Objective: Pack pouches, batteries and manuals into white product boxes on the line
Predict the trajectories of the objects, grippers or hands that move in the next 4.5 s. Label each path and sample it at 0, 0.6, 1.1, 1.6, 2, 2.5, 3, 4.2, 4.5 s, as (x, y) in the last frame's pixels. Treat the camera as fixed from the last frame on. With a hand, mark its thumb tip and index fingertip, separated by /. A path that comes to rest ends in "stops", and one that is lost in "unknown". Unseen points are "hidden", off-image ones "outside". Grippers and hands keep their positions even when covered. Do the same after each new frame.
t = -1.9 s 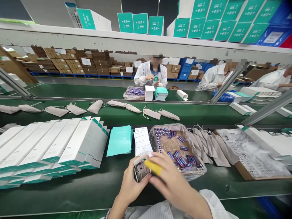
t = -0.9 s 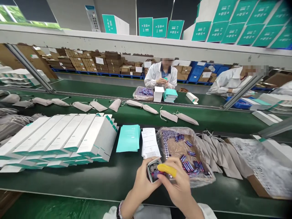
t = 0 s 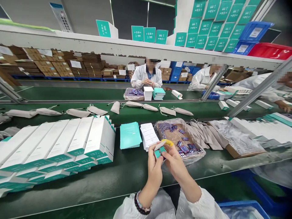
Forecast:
white and teal product box: (160, 151) (169, 150) (173, 144) (181, 104) (167, 108) (161, 101) (194, 88) stops
teal user manual: (130, 135) (130, 135) (130, 135) (130, 134) (127, 136) (122, 139) (144, 147) (135, 156) (137, 154)
left hand: (161, 154)/(159, 145) (163, 159)/(164, 156) (159, 166)/(166, 162) (130, 135)/(121, 130) (127, 131)/(116, 130) (123, 133)/(115, 135) (143, 137)/(138, 139) (132, 150)/(128, 150) (134, 148)/(131, 147)
right hand: (162, 150)/(161, 141) (167, 157)/(161, 150) (167, 162)/(161, 156) (184, 109)/(185, 109) (172, 111)/(172, 111) (162, 104)/(162, 105) (156, 137)/(151, 133) (154, 144)/(153, 144) (155, 144)/(153, 144)

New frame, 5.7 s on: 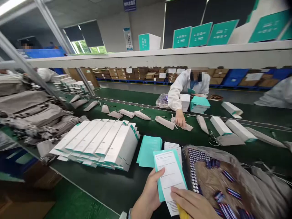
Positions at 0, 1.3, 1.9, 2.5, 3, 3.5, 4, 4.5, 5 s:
teal user manual: (159, 176) (151, 163) (193, 197) (160, 178) (176, 179) (164, 168) (162, 167) (167, 170) (190, 174)
white printed leaflet: (171, 179) (187, 171) hidden hidden (224, 183) (196, 173) (189, 169) (186, 169) (190, 183)
grey drawstring pouch: (165, 123) (191, 131) (208, 189) (216, 194) (206, 176) (197, 175) (203, 184) (181, 174) (202, 171)
left hand: (166, 168)/(168, 165) (159, 166)/(158, 161) (187, 191)/(195, 187) (166, 185)/(170, 189) (185, 186)/(188, 187) (176, 171)/(171, 163) (174, 169)/(169, 162) (172, 172)/(171, 163) (189, 195)/(184, 165)
right hand: (186, 209)/(171, 200) (181, 131)/(181, 131) (211, 201)/(192, 183) (221, 206)/(217, 198) (202, 165)/(186, 168) (192, 171)/(193, 161) (197, 171)/(198, 158) (180, 172)/(185, 160) (190, 165)/(187, 160)

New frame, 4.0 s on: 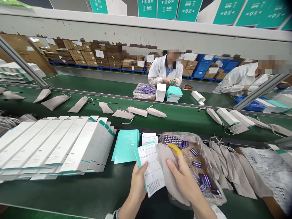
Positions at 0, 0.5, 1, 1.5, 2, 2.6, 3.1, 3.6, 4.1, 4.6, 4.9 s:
teal user manual: (138, 159) (143, 162) (162, 161) (163, 157) (166, 160) (169, 163) (180, 155) (166, 159) (154, 162) (141, 182) hidden
white printed leaflet: (152, 168) (148, 173) (153, 184) (152, 173) (151, 180) (153, 184) (159, 175) hidden hidden hidden hidden
grey drawstring pouch: (171, 172) (153, 164) (171, 159) (167, 167) (166, 174) (175, 169) (186, 174) (183, 161) (165, 161) (145, 179) (143, 184)
white and teal product box: hidden hidden hidden outside outside outside (82, 162) (150, 175) (150, 172) (143, 178) (144, 180)
left hand: (149, 160)/(146, 153) (147, 164)/(147, 154) (162, 180)/(157, 154) (148, 170)/(150, 173) (150, 181)/(151, 193) (13, 129)/outside unknown
right hand: (168, 157)/(170, 145) (154, 161)/(159, 148) (162, 154)/(161, 148) (167, 148)/(165, 147) (169, 151)/(167, 145) (170, 157)/(168, 150) (187, 147)/(180, 139) (165, 160)/(165, 148) (155, 165)/(160, 147) (150, 184)/(146, 173) (141, 195)/(143, 186)

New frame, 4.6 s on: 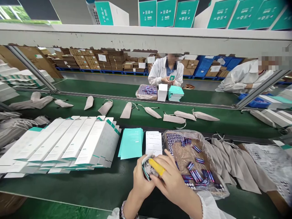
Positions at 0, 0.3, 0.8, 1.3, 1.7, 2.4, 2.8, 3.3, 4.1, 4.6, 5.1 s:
grey drawstring pouch: (150, 167) (148, 173) (150, 175) (154, 173) (157, 174) hidden hidden hidden hidden hidden hidden
white and teal product box: (148, 168) (150, 170) (152, 173) (155, 175) (156, 176) (159, 176) (160, 179) (158, 174) (179, 121) (177, 115) (176, 108)
pair of blue batteries: hidden hidden (190, 164) (155, 183) (156, 184) hidden hidden hidden hidden hidden hidden
teal user manual: (131, 143) (131, 143) (131, 143) (131, 143) (131, 143) (131, 143) (131, 143) (131, 143) (131, 143) (132, 142) (149, 179)
left hand: (158, 172)/(150, 156) (155, 180)/(150, 160) (155, 178)/(153, 163) (161, 204)/(153, 165) (152, 194)/(157, 166) (155, 182)/(159, 179) (157, 184)/(159, 182) (153, 186)/(157, 184) (126, 166)/(127, 158) (123, 157)/(126, 149) (130, 170)/(130, 175)
right hand: (155, 173)/(150, 163) (146, 184)/(148, 176) (193, 163)/(190, 162) (163, 183)/(158, 183) (158, 175)/(159, 157) (164, 167)/(159, 162) (164, 183)/(158, 172) (162, 183)/(158, 169) (191, 128)/(196, 120) unknown

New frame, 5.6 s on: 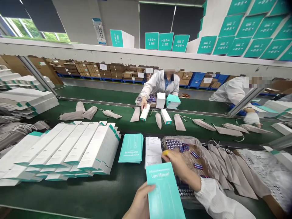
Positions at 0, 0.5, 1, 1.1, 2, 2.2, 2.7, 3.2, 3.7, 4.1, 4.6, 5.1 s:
teal user manual: (164, 192) (147, 176) (144, 168) (141, 168) (147, 162) (184, 183) (155, 198) (161, 204) outside outside outside (149, 200)
white printed leaflet: (155, 151) (157, 173) (158, 171) (155, 172) (166, 168) (184, 187) outside outside outside outside outside outside
grey drawstring pouch: (179, 122) (179, 122) (179, 122) (179, 122) (206, 131) (221, 178) outside (221, 217) outside outside outside outside
left hand: (156, 183)/(160, 181) (151, 164)/(155, 163) (152, 164)/(152, 162) (150, 165)/(150, 163) (155, 161)/(155, 158) (170, 174)/(174, 165) (157, 193)/(162, 188) (155, 190)/(158, 183) (167, 210)/(171, 201) outside/(159, 208) outside/(168, 206) (160, 197)/(159, 184)
right hand: (164, 154)/(163, 158) (164, 199)/(163, 202) (166, 204)/(164, 190) (172, 163)/(170, 159) (201, 136)/(197, 133) (206, 177)/(194, 165) outside/(210, 197) (204, 200)/(202, 188) (202, 213)/(201, 199) outside/(216, 206) (184, 186)/(171, 188) (164, 203)/(167, 184)

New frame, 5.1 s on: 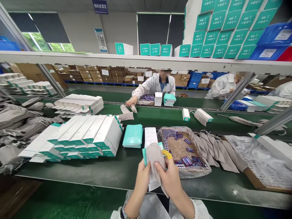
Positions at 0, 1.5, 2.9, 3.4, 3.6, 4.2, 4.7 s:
teal user manual: (146, 159) (149, 147) (158, 152) (161, 146) (162, 143) (167, 135) (158, 136)
white printed leaflet: (152, 179) hidden (149, 170) (153, 161) (154, 157) (158, 146) hidden
grey drawstring pouch: (156, 163) (151, 152) (161, 154) (163, 150) (163, 149) (166, 143) (165, 132)
white and teal product box: (40, 139) (40, 139) (40, 139) (42, 137) (22, 119) (143, 154) (150, 156)
left hand: (154, 159)/(154, 155) (151, 162)/(145, 144) (62, 123)/(53, 120) (48, 131)/(44, 130) (33, 122)/(20, 122) (146, 160)/(142, 152) (154, 159)/(153, 146)
right hand: (156, 162)/(160, 152) (147, 148)/(150, 142) (158, 144)/(158, 143) unknown

